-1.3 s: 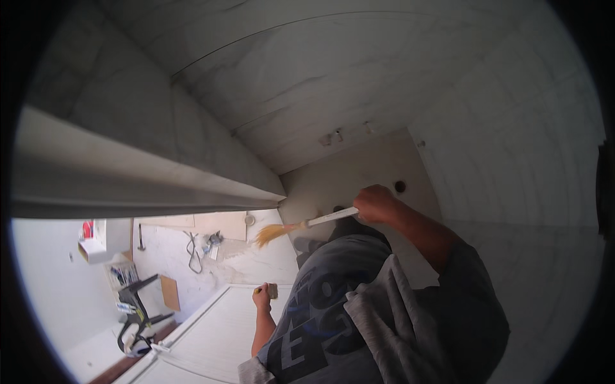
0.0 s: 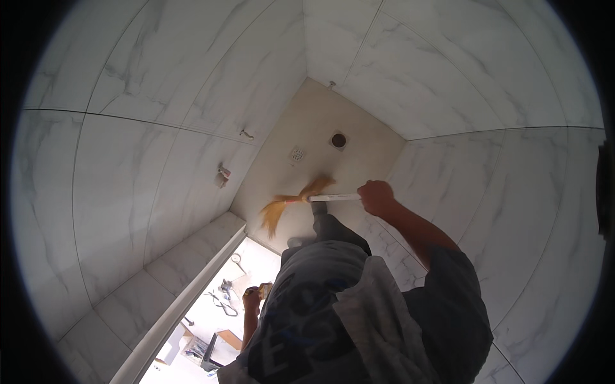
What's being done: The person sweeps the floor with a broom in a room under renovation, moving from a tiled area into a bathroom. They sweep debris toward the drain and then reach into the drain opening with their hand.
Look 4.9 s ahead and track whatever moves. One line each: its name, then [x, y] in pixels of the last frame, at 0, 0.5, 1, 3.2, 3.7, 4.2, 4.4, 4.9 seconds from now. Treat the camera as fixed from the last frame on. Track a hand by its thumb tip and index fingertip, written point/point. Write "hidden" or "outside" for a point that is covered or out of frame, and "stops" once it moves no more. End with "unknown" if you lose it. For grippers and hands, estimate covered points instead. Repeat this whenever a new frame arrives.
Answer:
grass broom with white handle: [311, 199] [394, 131] [369, 178] [300, 318] [264, 290] [218, 342] [198, 359] [178, 352]
yellow paintbrush: [260, 291] [251, 272] [234, 203] [308, 126] [372, 142] [356, 163] [352, 197] [337, 216]
left hand: [259, 292]/[257, 288] [252, 273]/[250, 270] [236, 211]/[233, 206] [309, 128]/[311, 123] [370, 141]/[373, 144] [351, 164]/[351, 165] [351, 197]/[352, 197] [339, 217]/[342, 214]
right hand: [366, 198]/[366, 197] [411, 161]/[413, 161] [377, 200]/[377, 202] [248, 268]/[246, 259] [248, 249]/[249, 245] [209, 287]/[210, 283] [199, 313]/[202, 310] [203, 311]/[205, 306]

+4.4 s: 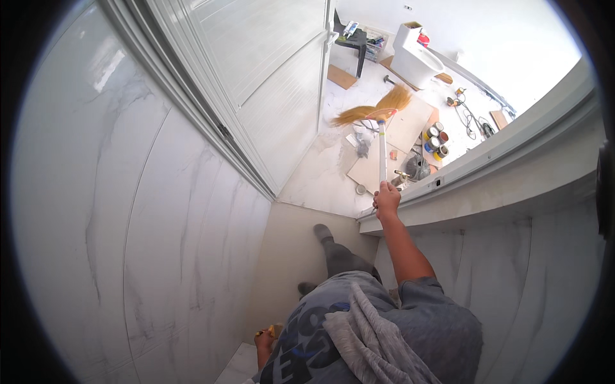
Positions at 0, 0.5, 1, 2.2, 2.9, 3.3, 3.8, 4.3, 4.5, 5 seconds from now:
grass broom with white handle: [382, 130] [404, 91] [381, 121] hidden hidden hidden hidden hidden hidden hidden
yellow paintbrush: [270, 331] [276, 318] [275, 308] [290, 374] [241, 355] [247, 383] outside [252, 338] [248, 342] [252, 344]
left hand: [271, 333]/[270, 330] [274, 321]/[272, 320] [279, 310]/[277, 309] [317, 359]/[321, 362] [355, 332]/[356, 331] [382, 358]/[380, 358] [389, 380]/[394, 380] [337, 319]/[341, 314] [335, 326]/[340, 321] [341, 325]/[341, 322]
right hand: [385, 181]/[381, 182] [379, 151]/[378, 156] [306, 227]/[306, 224] [282, 373]/[282, 376] [269, 347]/[270, 345] [269, 377]/[267, 375] outside [277, 326]/[274, 324] [270, 331]/[268, 328] [276, 334]/[275, 331]

